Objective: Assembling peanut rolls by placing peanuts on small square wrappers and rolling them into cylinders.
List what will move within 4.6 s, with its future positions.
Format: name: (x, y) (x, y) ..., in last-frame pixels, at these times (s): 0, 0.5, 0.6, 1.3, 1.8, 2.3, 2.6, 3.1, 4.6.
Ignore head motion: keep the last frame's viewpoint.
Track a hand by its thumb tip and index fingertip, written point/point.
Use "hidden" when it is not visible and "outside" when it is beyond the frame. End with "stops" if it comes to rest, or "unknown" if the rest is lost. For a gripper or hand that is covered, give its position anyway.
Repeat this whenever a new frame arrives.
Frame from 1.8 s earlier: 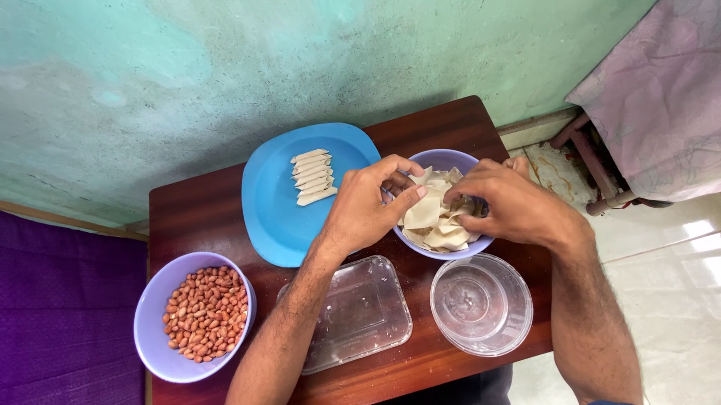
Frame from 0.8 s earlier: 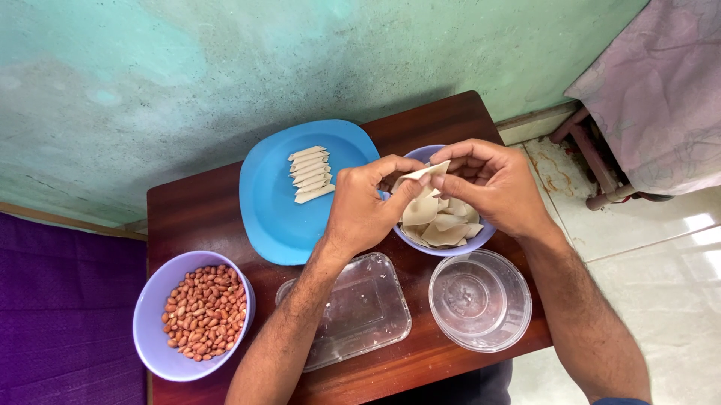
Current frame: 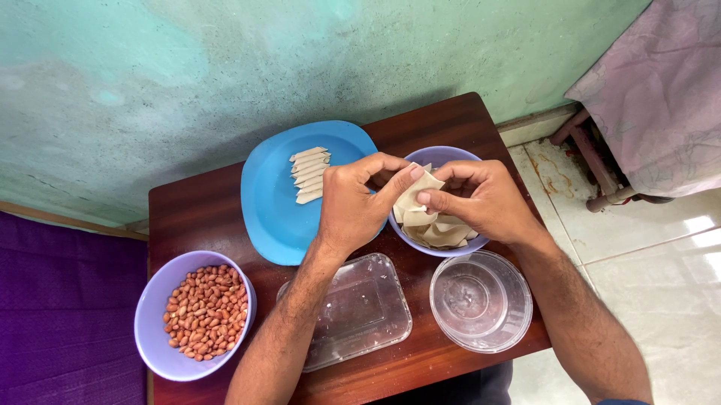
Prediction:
square cream dough wrapper: (418, 190) (419, 189) (417, 187) (421, 193) (413, 214) (384, 323) (343, 380) (314, 372) (314, 353)
left hand: (416, 169)/(413, 171) (411, 167)/(417, 169) (417, 177)/(419, 170) (418, 190)/(411, 185) (404, 219)/(404, 197) (363, 329)/(348, 345) (320, 380)/(317, 372) (296, 381)/(290, 355) (291, 373)/(289, 367)
right hand: (423, 201)/(426, 193) (431, 178)/(424, 200) (427, 186)/(422, 186) (433, 175)/(425, 183) (429, 219)/(427, 196) (411, 321)/(392, 303) (375, 378)/(351, 362) (328, 358)/(336, 357) (350, 370)/(334, 351)

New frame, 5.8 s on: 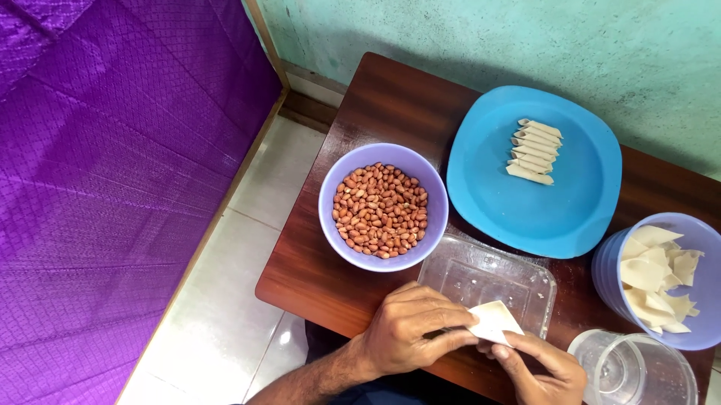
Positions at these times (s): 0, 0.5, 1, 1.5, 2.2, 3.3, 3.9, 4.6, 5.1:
square cream dough wrapper: (493, 322) (484, 332) (484, 335) (480, 333) (487, 340) (494, 311) (490, 287) (482, 289) (480, 290)
left hand: (472, 337)/(470, 322) (473, 354)/(468, 345) (473, 354)/(468, 346) (473, 358)/(467, 346) (473, 357)/(472, 346) (466, 327)/(466, 320) (471, 326)/(470, 316) (494, 340)/(474, 311) (489, 338)/(476, 314)
right hand: (495, 353)/(497, 339) (488, 364)/(494, 350) (487, 365)/(495, 352) (482, 364)/(485, 350) (487, 365)/(490, 352) (499, 340)/(510, 322) (502, 322)/(507, 299) (486, 332)/(487, 311) (488, 329)/(487, 307)

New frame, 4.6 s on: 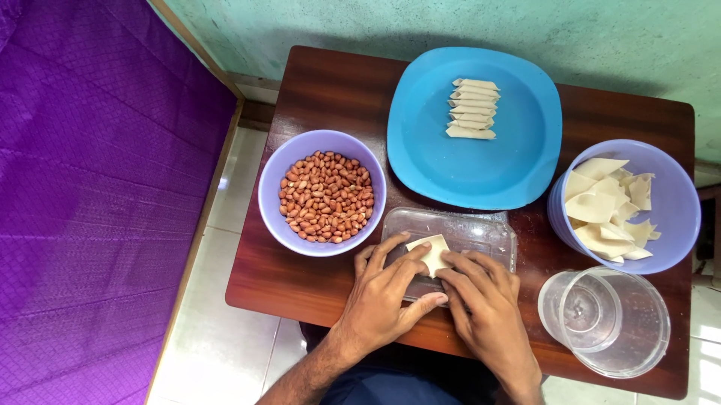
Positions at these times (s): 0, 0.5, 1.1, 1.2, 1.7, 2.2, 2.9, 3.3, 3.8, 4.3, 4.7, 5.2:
square cream dough wrapper: (430, 253) (430, 255) (428, 253) (427, 253) (423, 253) (427, 255) (429, 250) (431, 250) (429, 253) (442, 257) (448, 262) (449, 270)
reddish-brown peanut: hidden hidden hidden hidden hidden hidden hidden hidden (292, 199) (354, 234) (397, 258) (446, 286)
left hand: (445, 300)/(424, 276) (442, 298)/(427, 278) (437, 296)/(424, 276) (437, 296)/(425, 277) (433, 295)/(424, 274) (409, 327)/(404, 301) (276, 178)/(272, 180) (283, 184)/(279, 173) (284, 203)/(286, 199) (412, 269)/(419, 263) (438, 285)/(441, 283) (436, 289)/(448, 283)
right hand: (443, 294)/(439, 273) (445, 291)/(440, 270) (438, 283)/(438, 262) (436, 281)/(436, 261) (434, 281)/(435, 262) (433, 284)/(436, 262) (436, 282)/(433, 259) (440, 283)/(437, 263) (434, 286)/(433, 268) (451, 293)/(438, 272) (452, 291)/(454, 279) (450, 302)/(452, 290)

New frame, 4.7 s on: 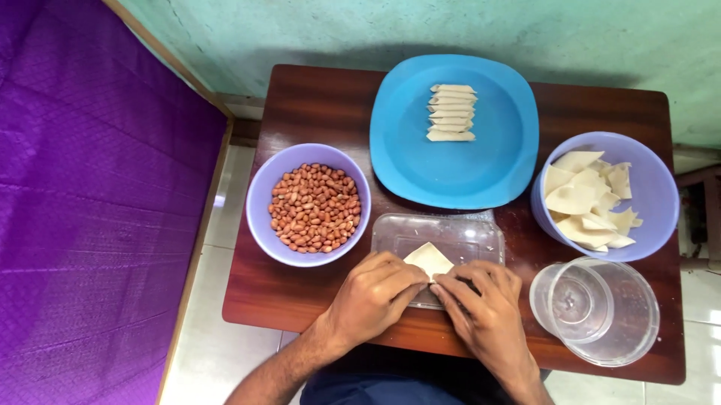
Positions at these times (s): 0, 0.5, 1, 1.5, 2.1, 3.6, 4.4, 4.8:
reddish-brown peanut: (378, 262) (429, 285) (430, 285) hidden hidden hidden hidden hidden
left hand: (420, 285)/(422, 282) (419, 289)/(430, 283) (416, 291)/(430, 280) (425, 295)/(429, 284) (423, 300)/(433, 289) (426, 292)/(433, 280) stops
right hand: (436, 290)/(437, 278) (435, 300)/(436, 288) (436, 301)/(435, 283) (435, 302)/(436, 289) (436, 307)/(436, 296) (435, 301)/(436, 289) (435, 302)/(435, 288) (435, 301)/(436, 283)

